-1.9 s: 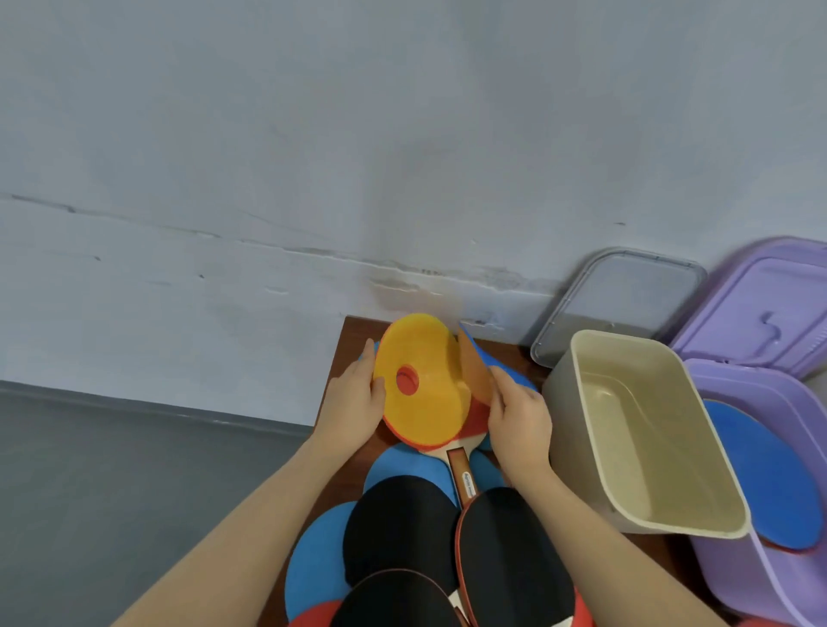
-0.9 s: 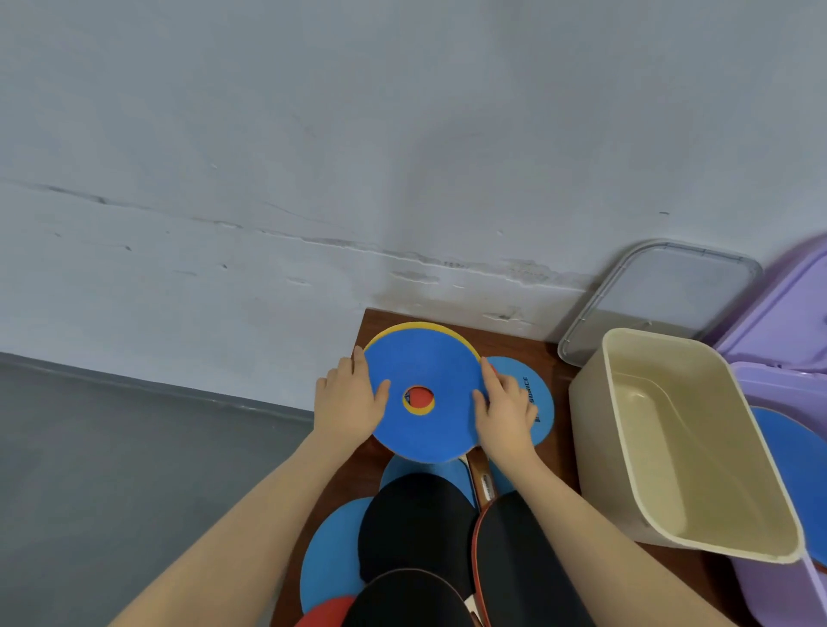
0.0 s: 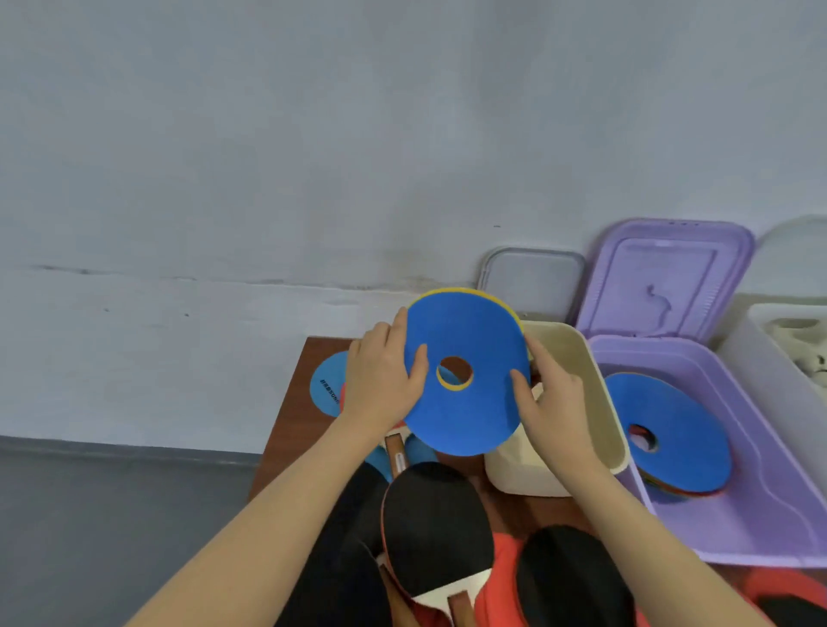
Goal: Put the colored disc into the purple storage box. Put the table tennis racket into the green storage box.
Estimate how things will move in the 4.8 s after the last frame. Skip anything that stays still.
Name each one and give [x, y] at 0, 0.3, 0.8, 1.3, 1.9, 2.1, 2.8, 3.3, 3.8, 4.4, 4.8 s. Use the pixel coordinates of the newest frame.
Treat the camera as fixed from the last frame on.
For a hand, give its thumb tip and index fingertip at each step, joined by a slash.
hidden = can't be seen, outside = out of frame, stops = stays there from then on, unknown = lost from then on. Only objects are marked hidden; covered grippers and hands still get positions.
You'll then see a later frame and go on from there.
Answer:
stack of blue and yellow discs: [463, 371] [625, 393] [671, 427] stops
left hand: [423, 344]/[400, 311] [595, 369]/[565, 336] [657, 409]/[635, 363] [737, 462]/[724, 418] outside outside outside outside outside outside outside
right hand: [516, 371]/[510, 330] [702, 399]/[707, 351] [742, 428]/[742, 396] outside/[804, 477] outside outside outside outside outside outside outside

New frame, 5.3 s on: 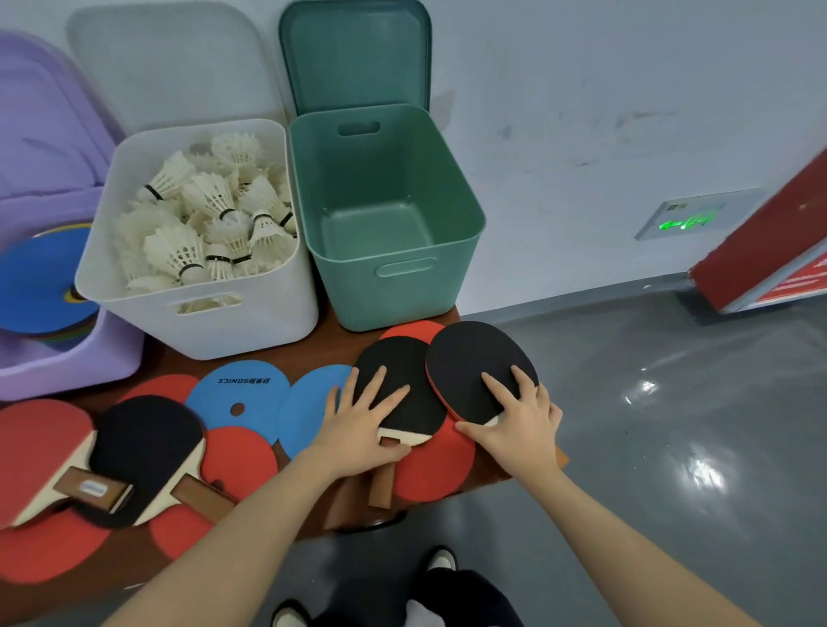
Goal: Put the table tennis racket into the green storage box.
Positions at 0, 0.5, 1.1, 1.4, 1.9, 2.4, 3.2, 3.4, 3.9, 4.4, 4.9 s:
black table tennis racket: [481, 375] [475, 381] [435, 357] [394, 301] [394, 139] [367, 185] [416, 250] [416, 250] hidden hidden hidden
black table tennis racket: [399, 390] [391, 391] [319, 356] [258, 279] [222, 113] [260, 90] [379, 229] stops
left hand: [410, 445]/[407, 381] [424, 438]/[397, 375] [329, 442]/[316, 363] [264, 374]/[252, 286] [260, 178]/[216, 102] [295, 127]/[256, 78] [373, 184]/[362, 151] [346, 164]/[343, 134] [196, 179]/[202, 152] outside outside
right hand: [457, 419]/[485, 370] [447, 425]/[480, 379] [385, 421]/[432, 364] [333, 373]/[392, 308] [357, 197]/[397, 134] [346, 204]/[374, 167] [404, 174]/[405, 162] [395, 171]/[394, 160] [264, 193]/[273, 183] [19, 330]/[55, 310] [3, 528]/[38, 427]

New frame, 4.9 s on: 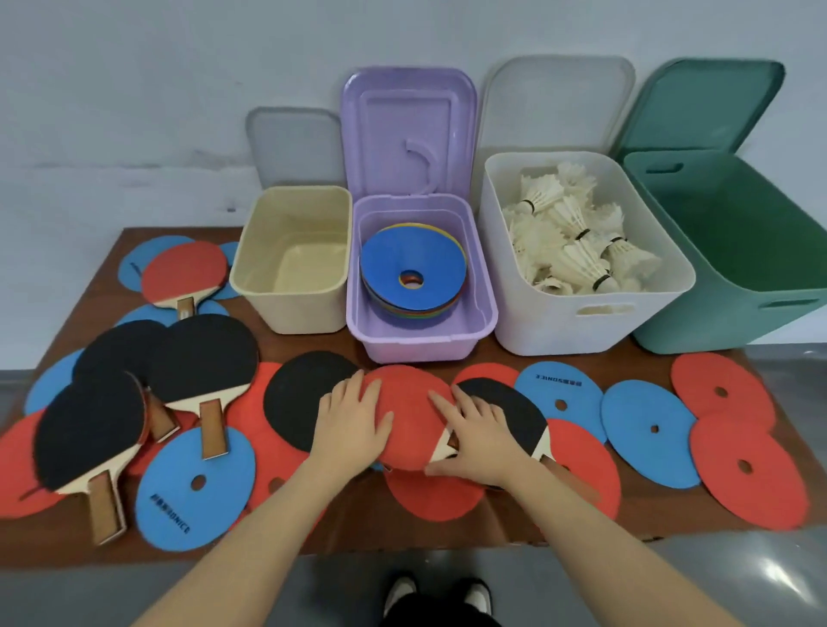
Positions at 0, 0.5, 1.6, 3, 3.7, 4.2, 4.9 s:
red table tennis racket: [411, 416] [404, 419] [633, 424] [603, 439] [705, 358] [813, 192] [803, 214]
black table tennis racket: [509, 416] [509, 416] [482, 430] [462, 428] [546, 312] [679, 150] [712, 143]
left hand: [392, 410]/[376, 385] [388, 419]/[377, 387] [569, 456]/[534, 400] [519, 477]/[484, 434] [600, 388]/[570, 326] [732, 210]/[697, 161] [769, 180]/[729, 146]
right hand: [425, 468]/[432, 388] [418, 477]/[409, 408] [626, 486]/[632, 436] [585, 495]/[600, 446] [648, 420]/[686, 367] [757, 256]/[792, 203] [767, 197]/[766, 176]

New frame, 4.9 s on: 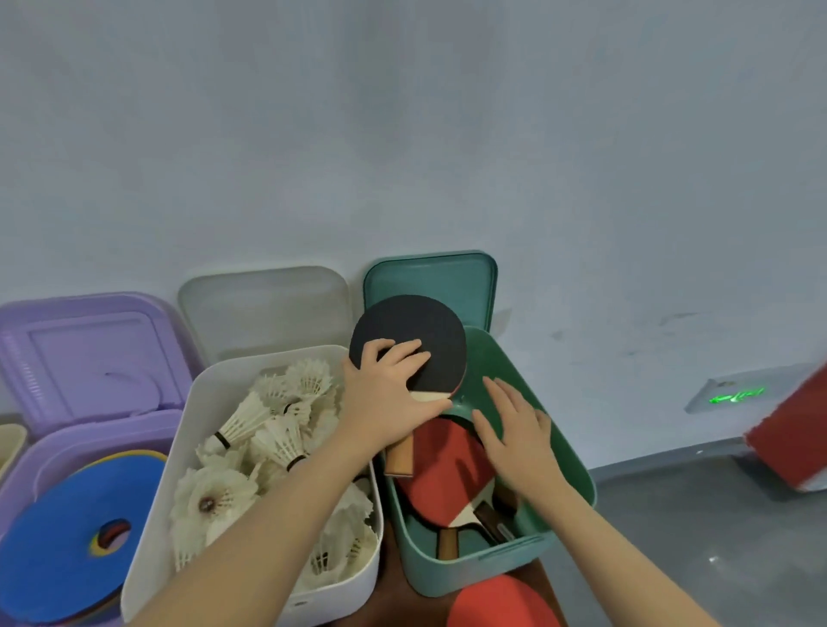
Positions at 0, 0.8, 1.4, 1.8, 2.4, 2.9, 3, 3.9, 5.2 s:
black table tennis racket: [408, 352] [445, 465] stops
left hand: [453, 400]/[428, 352] [413, 422]/[412, 385] [94, 597]/[134, 540] outside outside outside outside outside outside
right hand: [475, 406]/[485, 373] [465, 431]/[462, 405] [221, 568]/[230, 526] outside outside outside outside outside outside

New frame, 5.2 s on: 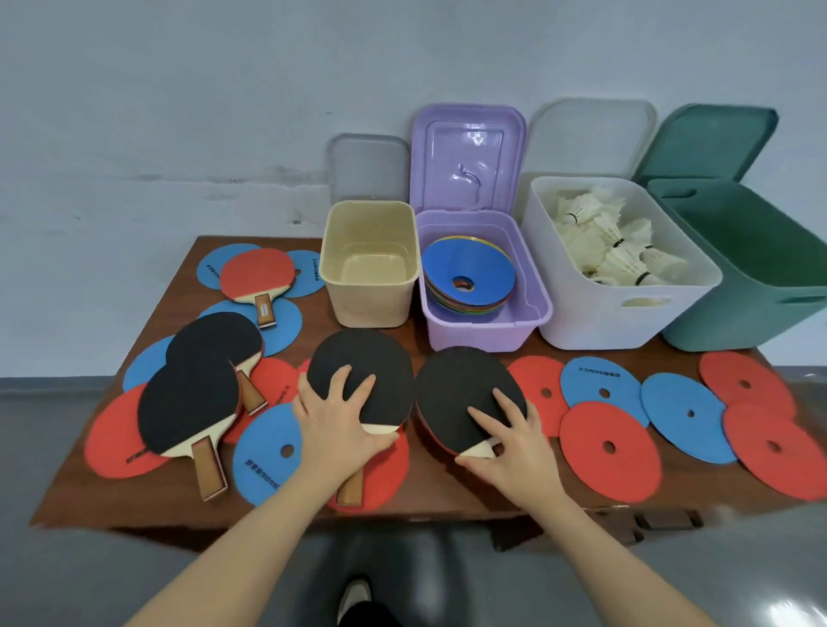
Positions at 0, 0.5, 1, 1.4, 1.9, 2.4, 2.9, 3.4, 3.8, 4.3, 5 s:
black table tennis racket: [469, 402] [641, 352] [731, 210] [781, 192] [743, 236] [743, 236] hidden hidden hidden hidden hidden
black table tennis racket: [360, 383] [495, 319] [604, 190] [662, 175] [716, 155] [732, 217] [717, 252] [717, 252] [717, 252] [717, 252] hidden
left hand: [398, 427]/[370, 371] [551, 385]/[508, 321] [656, 231]/[612, 184] [711, 209]/[672, 167] [766, 192]/[725, 149] [773, 245]/[738, 206] [742, 211]/[729, 187] [637, 218]/[628, 200] [543, 251]/[529, 231] [426, 285]/[408, 277] [205, 351]/[196, 326]
right hand: [456, 461]/[469, 409] [615, 413]/[626, 364] [692, 264]/[719, 228] [751, 236]/[774, 200] [765, 217]/[750, 199] [786, 221]/[765, 214] [776, 230]/[761, 215] [693, 232]/[683, 218] [599, 260]/[586, 251] [483, 288]/[472, 275] [257, 354]/[264, 340]

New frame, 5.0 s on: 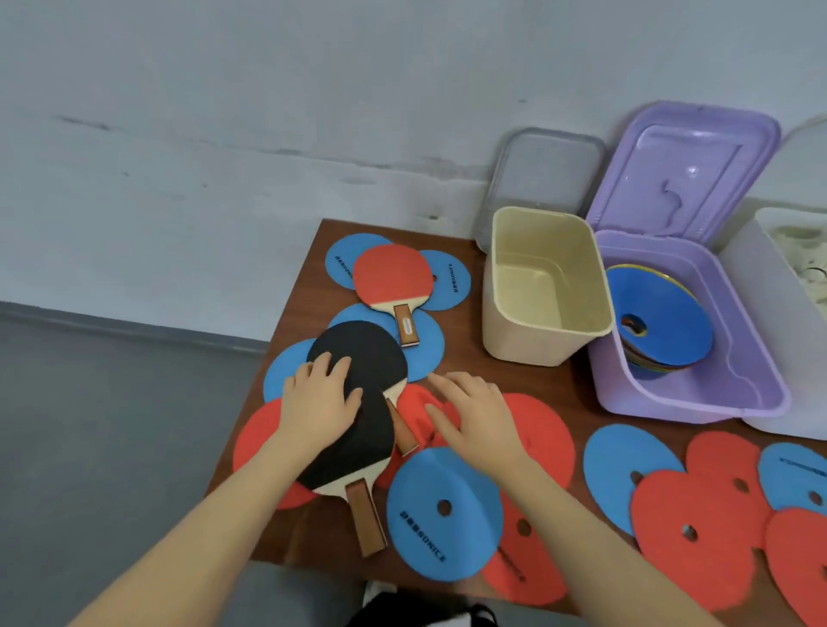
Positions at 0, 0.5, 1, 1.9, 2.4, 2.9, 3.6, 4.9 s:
black table tennis racket: [346, 442] [341, 441] [401, 411] [487, 412] [459, 413] [464, 402] [565, 423] outside
black table tennis racket: [360, 358] [360, 358] [360, 358] [354, 370] [344, 375] [341, 375] [413, 368] outside
left hand: [360, 382]/[346, 347] [324, 435]/[316, 392] [372, 418]/[375, 379] [411, 414]/[401, 373] [372, 436]/[367, 389] [377, 408]/[340, 366] [470, 438]/[422, 376] outside
right hand: [428, 405]/[427, 381] [327, 506]/[355, 410] [400, 472]/[416, 401] [461, 458]/[485, 419] [431, 459]/[459, 418] [431, 445]/[462, 409] [538, 494]/[559, 436] outside

